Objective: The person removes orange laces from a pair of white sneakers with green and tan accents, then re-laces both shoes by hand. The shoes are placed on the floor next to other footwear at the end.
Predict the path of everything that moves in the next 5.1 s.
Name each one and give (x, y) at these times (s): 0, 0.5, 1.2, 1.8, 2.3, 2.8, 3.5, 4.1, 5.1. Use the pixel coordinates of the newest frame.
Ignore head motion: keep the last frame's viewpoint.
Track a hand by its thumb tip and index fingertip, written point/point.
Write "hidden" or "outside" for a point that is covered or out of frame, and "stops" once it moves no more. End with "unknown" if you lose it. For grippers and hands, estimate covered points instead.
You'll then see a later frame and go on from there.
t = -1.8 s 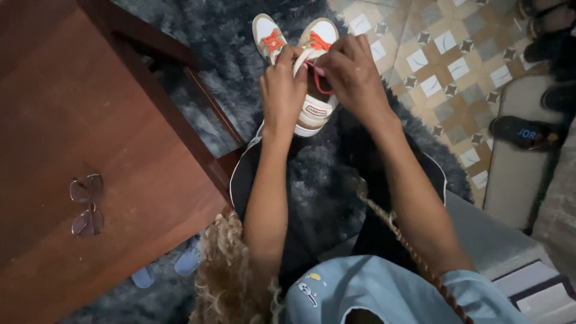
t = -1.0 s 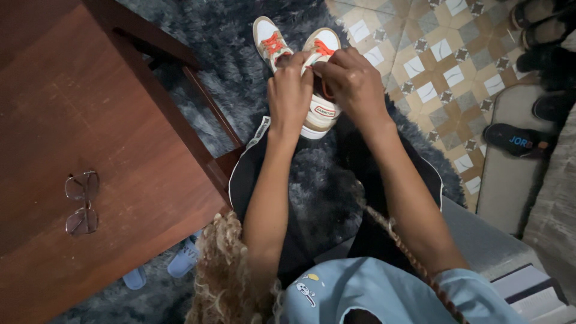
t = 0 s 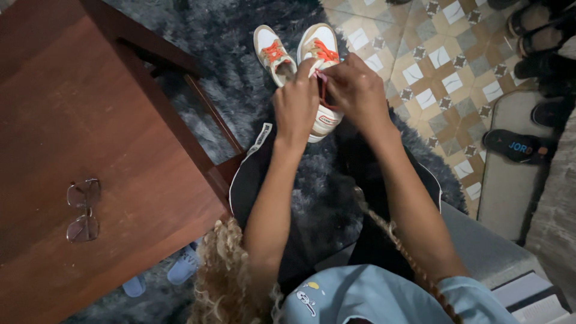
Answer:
white, tan and green sneaker: (321, 81) (328, 94) (327, 93) (330, 93) (324, 88) (327, 100) (322, 94) (319, 89) (335, 85)
orange shoelace: (324, 61) (332, 70) (331, 65) (332, 75) (325, 77) (332, 91) (325, 98) (324, 86) (359, 57)
left hand: (312, 76)/(312, 60) (313, 77)/(315, 65) (315, 78)/(315, 65) (316, 78)/(316, 64) (318, 78)/(318, 60) (323, 79)/(328, 67) (321, 75)/(305, 59) (321, 76)/(293, 18) (325, 79)/(319, 24)
right hand: (326, 81)/(327, 72) (335, 83)/(330, 74) (328, 75)/(335, 75) (332, 80)/(334, 73) (329, 79)/(330, 53) (335, 77)/(333, 69) (320, 85)/(314, 70) (319, 75)/(318, 63) (442, 12)/(441, 14)

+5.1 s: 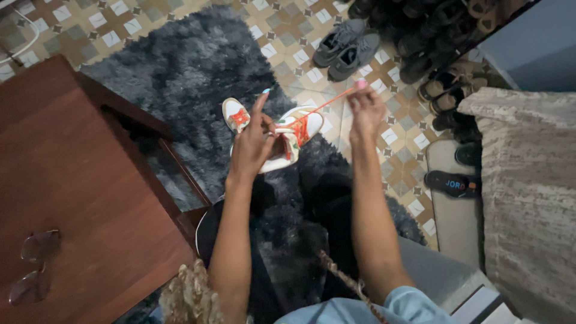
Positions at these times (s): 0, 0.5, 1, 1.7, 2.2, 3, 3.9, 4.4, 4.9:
white, tan and green sneaker: (283, 140) (284, 128) (275, 126) (287, 110) (258, 104) (262, 100) (267, 104) stops
orange shoelace: (306, 121) (296, 113) (276, 107) (291, 96) (269, 103) (288, 127) (290, 122) (288, 124) (285, 131)
left hand: (275, 135)/(264, 95) (272, 126)/(253, 89) (268, 124)/(248, 92) (269, 120)/(281, 117) (242, 112)/(253, 101) (261, 115)/(272, 105) stops
right hand: (360, 90)/(360, 90) (307, 101)/(320, 79) (279, 129)/(286, 114) (282, 122)/(290, 120) (291, 116)/(291, 110) (290, 110)/(284, 100) (283, 117)/(281, 109) (285, 120)/(283, 109) (280, 124)/(277, 114)

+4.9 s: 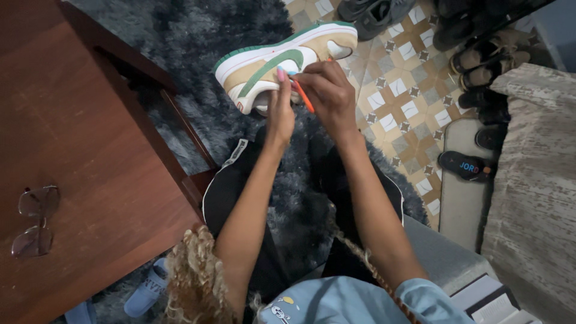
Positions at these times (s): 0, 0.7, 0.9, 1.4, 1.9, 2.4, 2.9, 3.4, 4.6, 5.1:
white, tan and green sneaker: (283, 63) (273, 60) (279, 61) (278, 65) (272, 70) (279, 74) (293, 74) (296, 72) (279, 73) (277, 77)
orange shoelace: (303, 95) (310, 71) (313, 74) (292, 55) (293, 46) (296, 54) (294, 61) (305, 76) (280, 64) (284, 71)
left hand: (279, 74)/(288, 63) (276, 73)/(290, 61) (281, 74)/(296, 63) (255, 65)/(278, 62) (279, 71)/(283, 62) (271, 72)/(274, 70) (270, 92)/(273, 90) (294, 128)/(291, 128) (226, 70)/(260, 53) (223, 75)/(269, 54)
right hand: (298, 85)/(297, 73) (294, 79)/(300, 67) (297, 76)/(301, 70) (300, 73)/(322, 46) (292, 80)/(300, 68) (288, 92)/(292, 81) (310, 72)/(316, 65) (320, 70)/(321, 63) (289, 96)/(286, 85) (300, 77)/(308, 67)

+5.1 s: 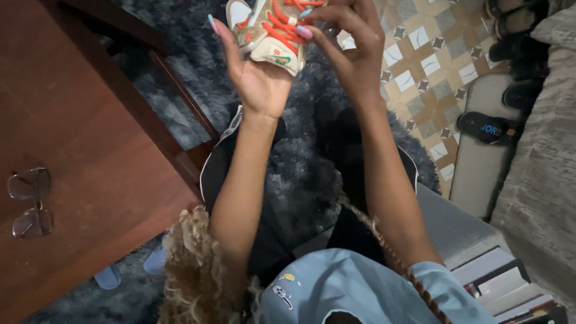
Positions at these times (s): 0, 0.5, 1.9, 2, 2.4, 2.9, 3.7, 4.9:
white, tan and green sneaker: (277, 32) (274, 33) (271, 48) (273, 50) (276, 37) (274, 38) (275, 52) (279, 45)
orange shoelace: (284, 25) (281, 25) (288, 34) (295, 34) (280, 29) (280, 28) (291, 34) (286, 35)
left hand: (211, 33)/(266, 2) (210, 35)/outside (254, 36)/(281, 12) (255, 33)/(286, 13) (226, 31)/(263, 4) (226, 34)/(260, 7) (256, 38)/(284, 23) (232, 38)/(261, 13)
right hand: (305, 32)/(315, 19) (307, 26)/(315, 23) (303, 38)/(307, 48) (303, 36)/(306, 47) (308, 47)/(316, 37) (301, 42)/(312, 38) (314, 19)/(329, 21) (336, 24)/(342, 21)

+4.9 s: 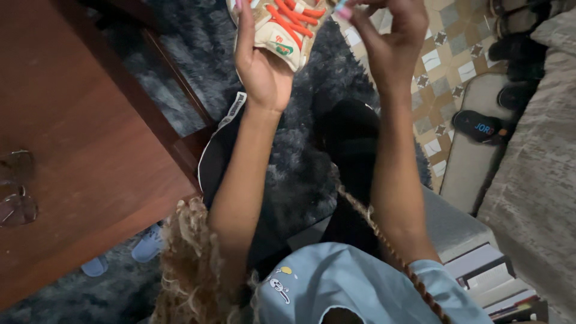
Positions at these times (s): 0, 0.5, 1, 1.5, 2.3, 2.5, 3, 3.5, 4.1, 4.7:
white, tan and green sneaker: (286, 27) (286, 28) (267, 35) (268, 38) (269, 37) (268, 37) (276, 36) (281, 37) (289, 30) (284, 38)
orange shoelace: (294, 16) (296, 16) (302, 18) (302, 16) (298, 18) (297, 18) (295, 20) (302, 19) (299, 17) (307, 20)
left hand: (237, 15)/outside (241, 16)/outside (270, 24)/(297, 8) (268, 26)/(295, 8) (266, 18)/outside (270, 18)/outside (260, 27)/(289, 7) (267, 25)/(304, 8) (245, 16)/outside (271, 19)/(305, 1)
right hand: (348, 7)/(356, 4) (331, 18)/(344, 14) (334, 10)/(323, 22) (329, 8)/(326, 19) (322, 7)/(316, 22) (320, 11)/(318, 23) (332, 15)/(321, 21) (342, 11)/(339, 41) (332, 16)/outside (325, 19)/(342, 23)

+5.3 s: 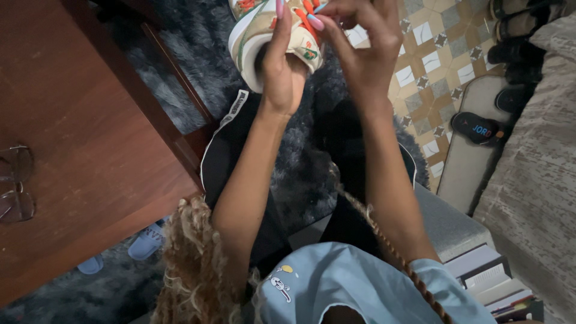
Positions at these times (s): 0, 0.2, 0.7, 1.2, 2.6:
white, tan and green sneaker: (283, 36) (280, 37) (274, 41) (295, 36) (284, 40)
left hand: (280, 16)/(312, 10) (287, 21)/(313, 7) (290, 27)/(315, 14) (260, 17)/outside (282, 19)/(313, 6)
right hand: (323, 19)/(330, 10) (325, 23)/(333, 16) (318, 18)/(326, 22) outside/(370, 0) (324, 26)/(336, 26)

